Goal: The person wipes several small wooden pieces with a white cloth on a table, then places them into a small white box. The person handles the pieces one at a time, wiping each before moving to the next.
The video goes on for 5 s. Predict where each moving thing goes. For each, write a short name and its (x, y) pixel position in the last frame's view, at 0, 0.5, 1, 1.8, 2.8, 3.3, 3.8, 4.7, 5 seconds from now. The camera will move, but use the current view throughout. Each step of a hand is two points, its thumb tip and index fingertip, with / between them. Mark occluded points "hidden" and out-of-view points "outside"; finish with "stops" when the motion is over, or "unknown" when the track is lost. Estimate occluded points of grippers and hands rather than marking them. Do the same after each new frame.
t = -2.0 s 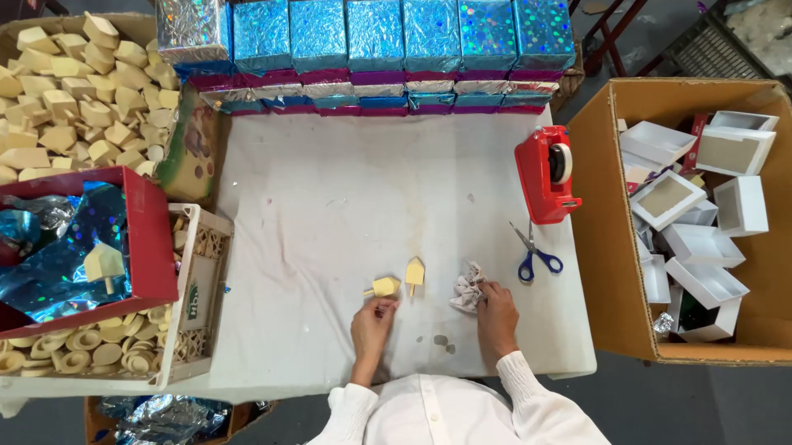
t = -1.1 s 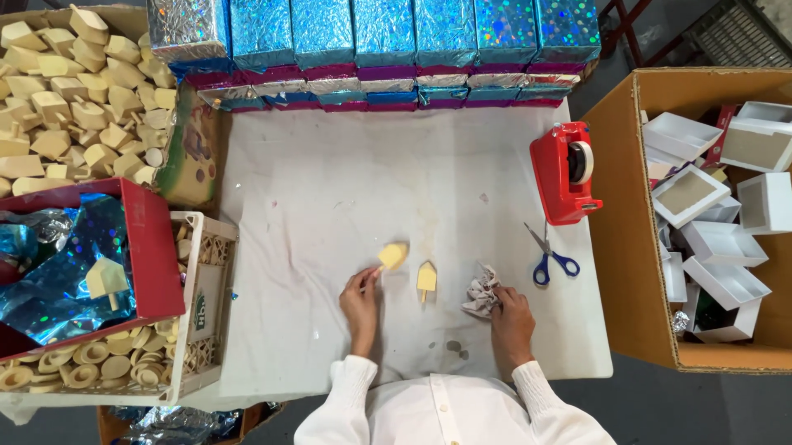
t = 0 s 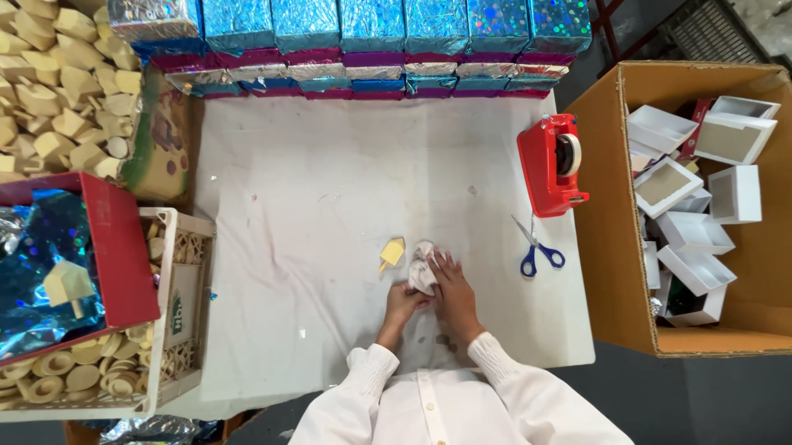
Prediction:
crumpled white cloth: (423, 268) (418, 268) (420, 264) (413, 267) (424, 252) (412, 258) (423, 240) (418, 255) (428, 243)
right hand: (436, 285)/(429, 257) (435, 286)/(424, 261) (446, 275)/(442, 251) (425, 284)/(421, 262) (447, 291)/(428, 271) (432, 290)/(413, 268) (439, 253)/(424, 242) (437, 280)/(419, 262) (449, 255)/(434, 242)

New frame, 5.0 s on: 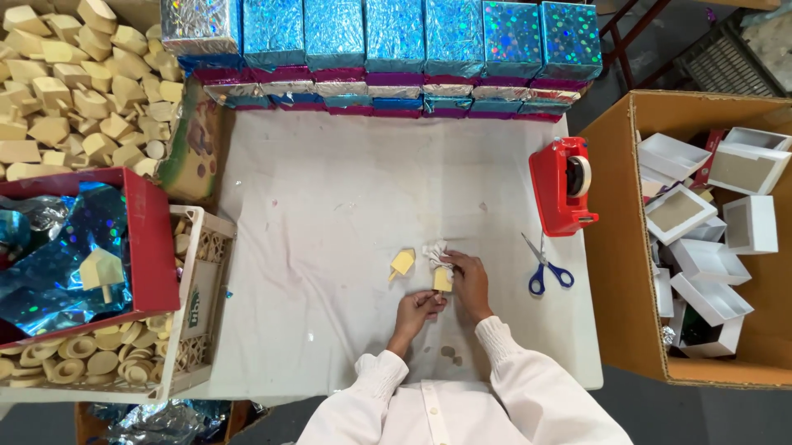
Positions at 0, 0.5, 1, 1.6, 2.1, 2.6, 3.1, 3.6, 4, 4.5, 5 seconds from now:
pale wooden dreidel: (443, 279) (444, 274) (444, 268) (441, 269) (441, 271) (440, 274) (438, 271) stops
crumpled white cloth: (437, 255) (429, 269) (426, 270) (420, 278) (427, 265) (438, 252) (441, 265) (434, 268) (448, 251) (428, 259) (429, 250)
right hand: (457, 268)/(443, 255) (448, 290)/(433, 276) (443, 297)/(430, 281) (436, 304)/(421, 286) (444, 284)/(433, 267) (451, 265)/(441, 251) (456, 275)/(444, 262) (447, 282)/(433, 267) (462, 271)/(453, 253) (441, 275)/(429, 260) (445, 261)/(433, 251)

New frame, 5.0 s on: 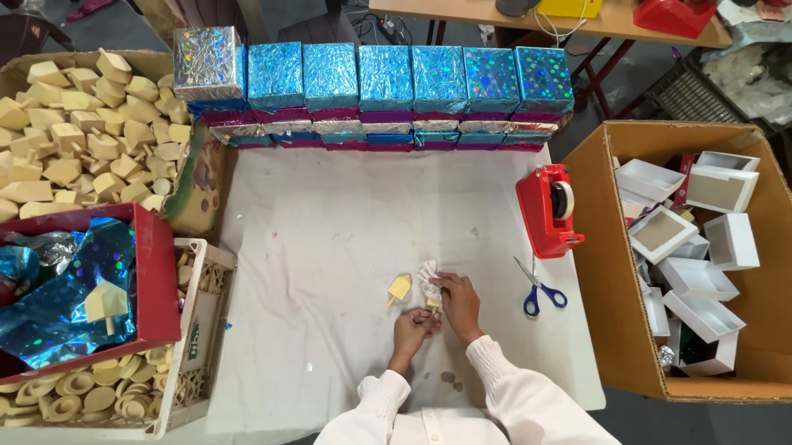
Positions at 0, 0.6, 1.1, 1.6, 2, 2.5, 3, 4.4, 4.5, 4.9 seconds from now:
crumpled white cloth: (428, 279) (424, 285) (441, 280) (431, 285) (427, 288) (451, 283) (439, 287) (435, 302) (438, 287) (436, 288)
right hand: (444, 289)/(432, 279) (443, 295)/(429, 287) (457, 285)/(446, 272) (448, 295)/(435, 286) (445, 305)/(432, 292) (463, 287)/(453, 275) (455, 299)/(442, 286) (439, 311)/(434, 296) (444, 295)/(443, 285) (449, 300)/(444, 285)

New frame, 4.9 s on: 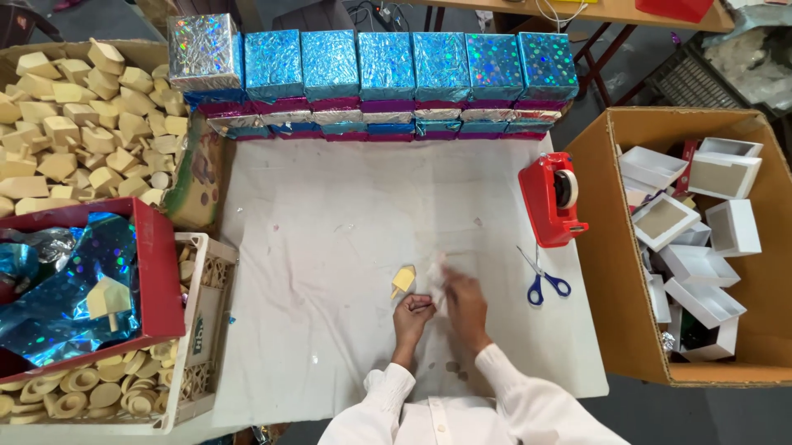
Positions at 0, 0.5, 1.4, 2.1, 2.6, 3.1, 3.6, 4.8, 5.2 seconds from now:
crumpled white cloth: (437, 278) (439, 267) (439, 271) (436, 267) (443, 282) (456, 268) (442, 274) (450, 264) (436, 274)
right hand: (450, 289)/(445, 274) (452, 269)/(447, 261) (454, 279)/(444, 267) (458, 282)/(445, 268) (458, 299)/(447, 281) (470, 279)/(459, 264) (457, 282)/(445, 270) (462, 285)/(453, 264) (451, 284)/(440, 274)

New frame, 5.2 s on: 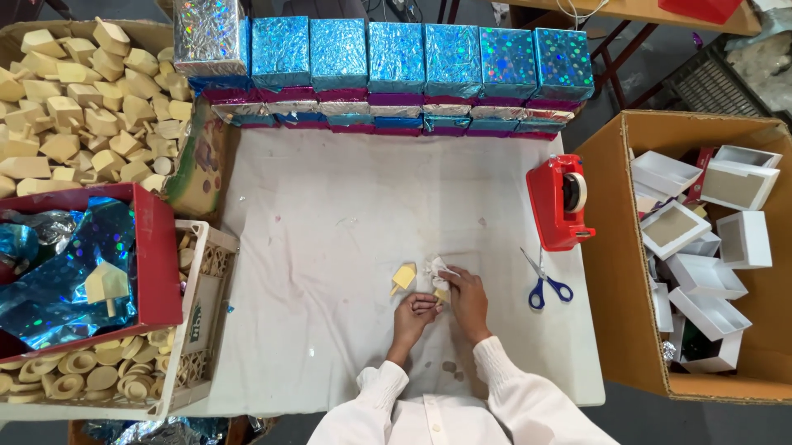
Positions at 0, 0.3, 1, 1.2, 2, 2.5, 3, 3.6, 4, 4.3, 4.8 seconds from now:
crumpled white cloth: (437, 272) (444, 271) (440, 266) (444, 268) (439, 263) (443, 284) (431, 284) (452, 264) (433, 270) (460, 280) (437, 275)
left hand: (439, 307)/(433, 300) (435, 307)/(437, 301) (438, 309)/(427, 299) (437, 309)/(425, 296) (430, 299)/(419, 292) (437, 308)/(428, 297) (429, 301)/(423, 291) (431, 300)/(428, 294) (436, 305)/(425, 296) (431, 300)/(419, 290) (435, 310)/(425, 297)
right hand: (452, 283)/(442, 272) (461, 275)/(451, 264) (455, 280)/(447, 268) (459, 280)/(452, 266) (455, 276)/(448, 265) (461, 292)/(450, 280) (451, 309)/(437, 288) (466, 287)/(455, 263) (458, 290)/(441, 271) (466, 270)/(464, 261) (459, 267)/(448, 274)

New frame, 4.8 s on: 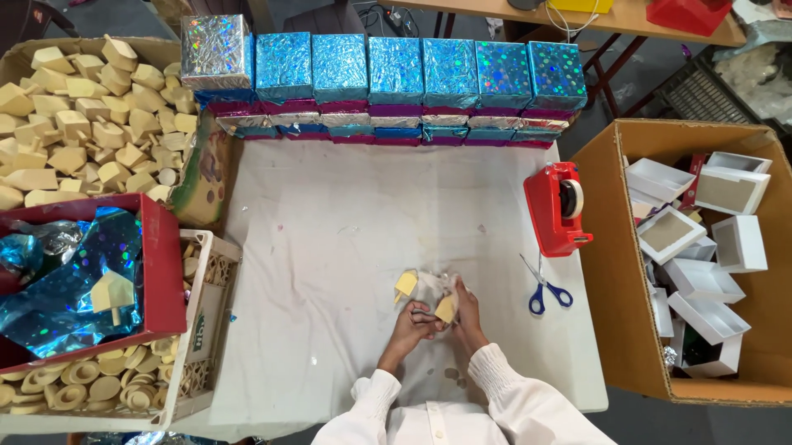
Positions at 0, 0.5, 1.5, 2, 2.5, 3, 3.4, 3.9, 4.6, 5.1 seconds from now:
pale wooden dreidel: (406, 283) (406, 283) (406, 283) (408, 283) (463, 303) (452, 307) (443, 299) (433, 291) (450, 301) (450, 288)
pale wooden dreidel: (445, 309) (435, 305) (359, 281) stops
crumpled white cloth: (438, 287) (438, 290) (467, 299) (470, 300) (444, 291) (479, 288) (436, 287) (444, 272) (447, 280) (468, 285)
left hand: (437, 322)/(427, 309) (434, 317)/(425, 308) (354, 297)/(346, 295) (398, 303)/(391, 302) (454, 324)/(464, 330) (452, 324)/(461, 325) (437, 315)/(443, 318) (435, 310)/(439, 317) (445, 309)/(448, 324) (438, 301)/(445, 312)
right hand: (460, 278)/(449, 286) (443, 284)/(443, 284) (487, 277)/(478, 277) (490, 279)/(480, 276) (474, 278)/(443, 269) (468, 280)/(474, 285) (442, 294)/(436, 279) (457, 266)/(453, 261) (461, 278)/(456, 269) (469, 274)/(436, 261)

